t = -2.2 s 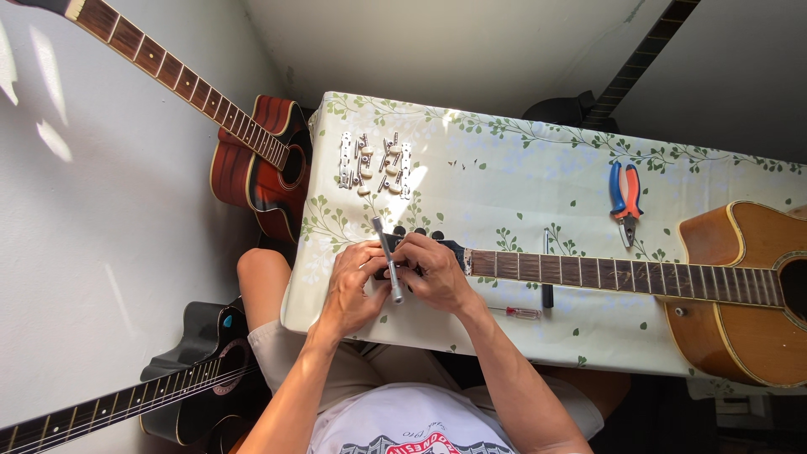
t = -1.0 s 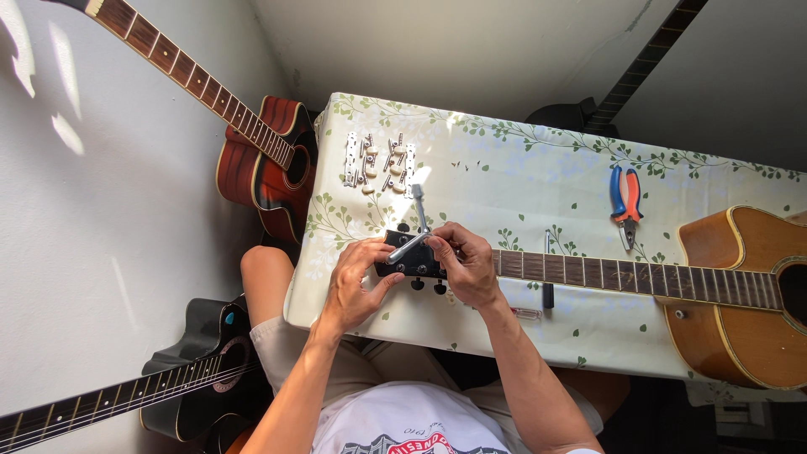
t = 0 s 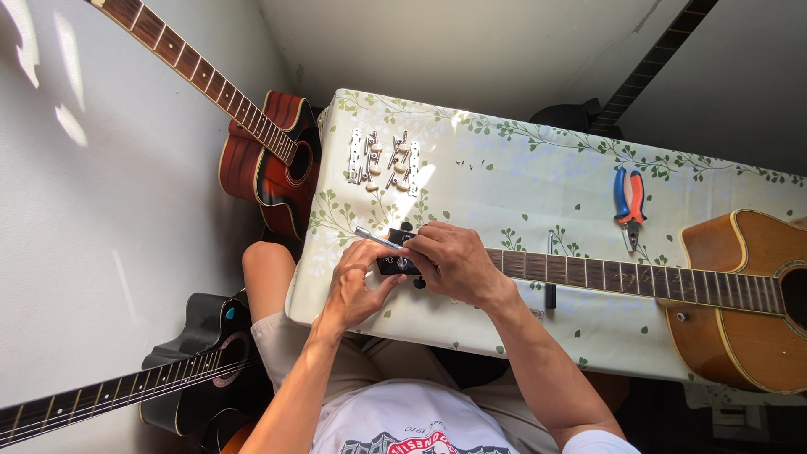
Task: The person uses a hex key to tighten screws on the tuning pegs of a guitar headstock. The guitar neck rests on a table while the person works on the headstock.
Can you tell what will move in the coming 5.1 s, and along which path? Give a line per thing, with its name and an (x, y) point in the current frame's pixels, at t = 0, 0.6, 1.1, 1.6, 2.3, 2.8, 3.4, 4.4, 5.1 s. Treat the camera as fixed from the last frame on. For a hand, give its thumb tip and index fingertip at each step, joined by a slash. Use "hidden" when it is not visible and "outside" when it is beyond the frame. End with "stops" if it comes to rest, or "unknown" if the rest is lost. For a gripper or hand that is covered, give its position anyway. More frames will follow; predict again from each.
left hand: (406, 279)/(399, 256) (399, 267)/(398, 263) (400, 269)/(397, 265) (401, 269)/(400, 262) (397, 269)/(399, 262) stops
right hand: (407, 245)/(413, 257) (410, 264)/(402, 251) (399, 264)/(401, 268) (395, 264)/(395, 262) (393, 262)/(391, 259) (393, 262)/(392, 259) (393, 262)/(396, 263) (387, 264)/(400, 263) (388, 261)/(389, 260)

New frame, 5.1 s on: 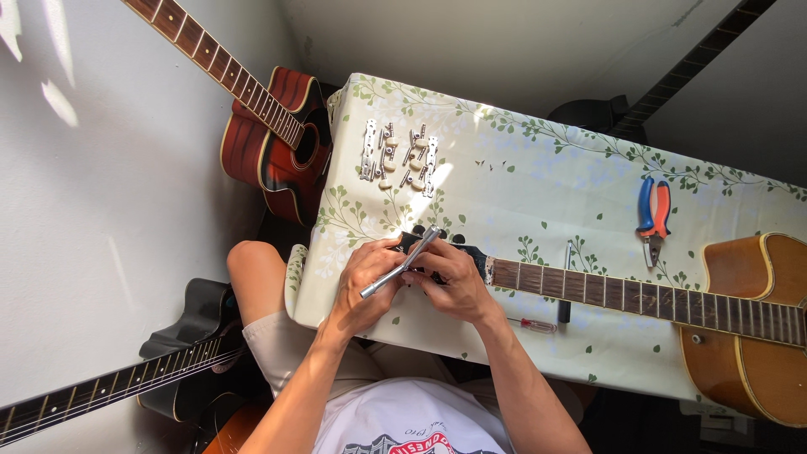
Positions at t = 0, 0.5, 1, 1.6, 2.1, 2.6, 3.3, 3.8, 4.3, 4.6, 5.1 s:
right hand: (403, 272)/(404, 272) (405, 274)/(411, 268) (406, 275)/(410, 273) (408, 269)/(414, 269) (407, 271)/(409, 269) (407, 269)/(410, 269) (405, 273)/(411, 269) (411, 267)/(410, 268) (407, 267)/(409, 267) (408, 264)/(406, 269) (404, 278)/(387, 271)

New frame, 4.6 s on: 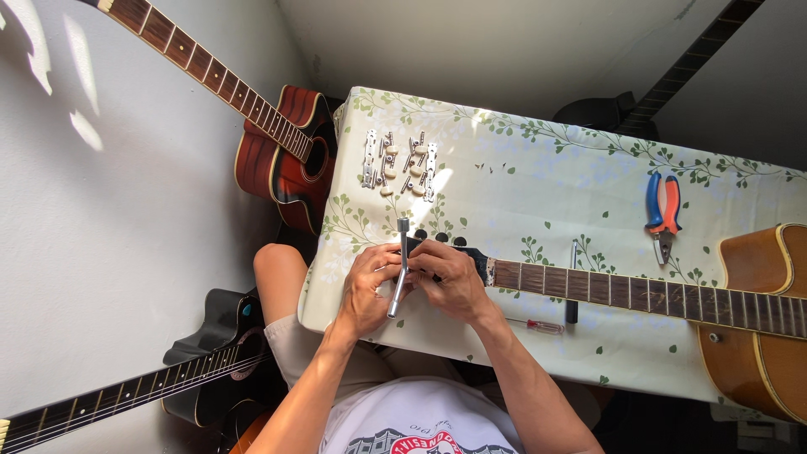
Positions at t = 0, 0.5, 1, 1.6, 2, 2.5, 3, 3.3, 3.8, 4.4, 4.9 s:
left hand: (417, 282)/(416, 273) (414, 283)/(412, 284) (413, 284)/(410, 288) (414, 279)/(409, 262) (415, 279)/(413, 266) (409, 281)/(409, 284) (406, 280)/(411, 280) (411, 283)/(412, 281) (402, 281)/(406, 286) (400, 281)/(398, 286) (395, 285)/(397, 285)
right hand: (407, 267)/(404, 272) (400, 279)/(383, 274) (405, 270)/(391, 275) (399, 266)/(396, 272) (402, 269)/(417, 278) (416, 273)/(416, 280) (407, 267)/(412, 285) (418, 268)/(406, 290) (403, 281)/(382, 288) (411, 283)/(384, 281) (404, 274)/(387, 276)

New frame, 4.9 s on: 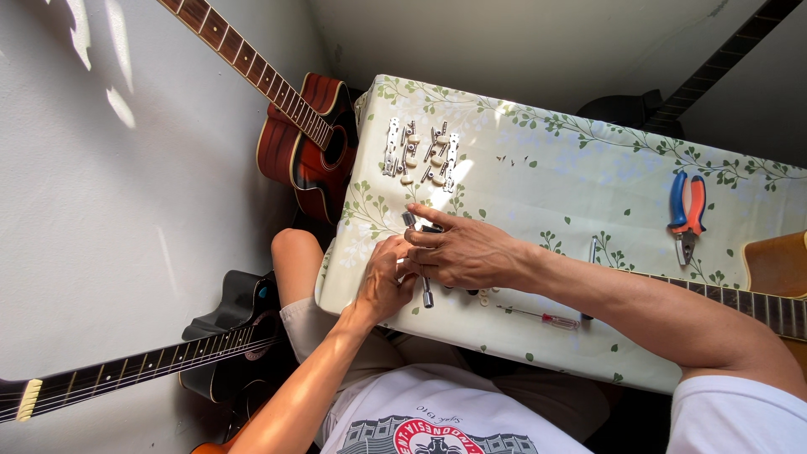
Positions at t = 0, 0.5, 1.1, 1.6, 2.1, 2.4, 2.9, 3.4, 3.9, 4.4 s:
left hand: (415, 272)/(417, 271) (416, 268)/(421, 274) (417, 270)/(423, 273) (421, 265)/(421, 275) (424, 263)/(423, 269) (428, 270)/(430, 267) (432, 271)/(431, 256) (428, 269)/(427, 271) (426, 266)/(425, 271) (420, 268)/(425, 273)
right hand: (427, 259)/(410, 260) (422, 262)/(409, 263) (414, 260)/(415, 260) (414, 262)/(418, 259) (417, 256)/(425, 257) (436, 255)/(436, 265) (435, 256)/(435, 266) (443, 272)/(417, 272) (432, 265)/(422, 263) (426, 269)/(416, 267)

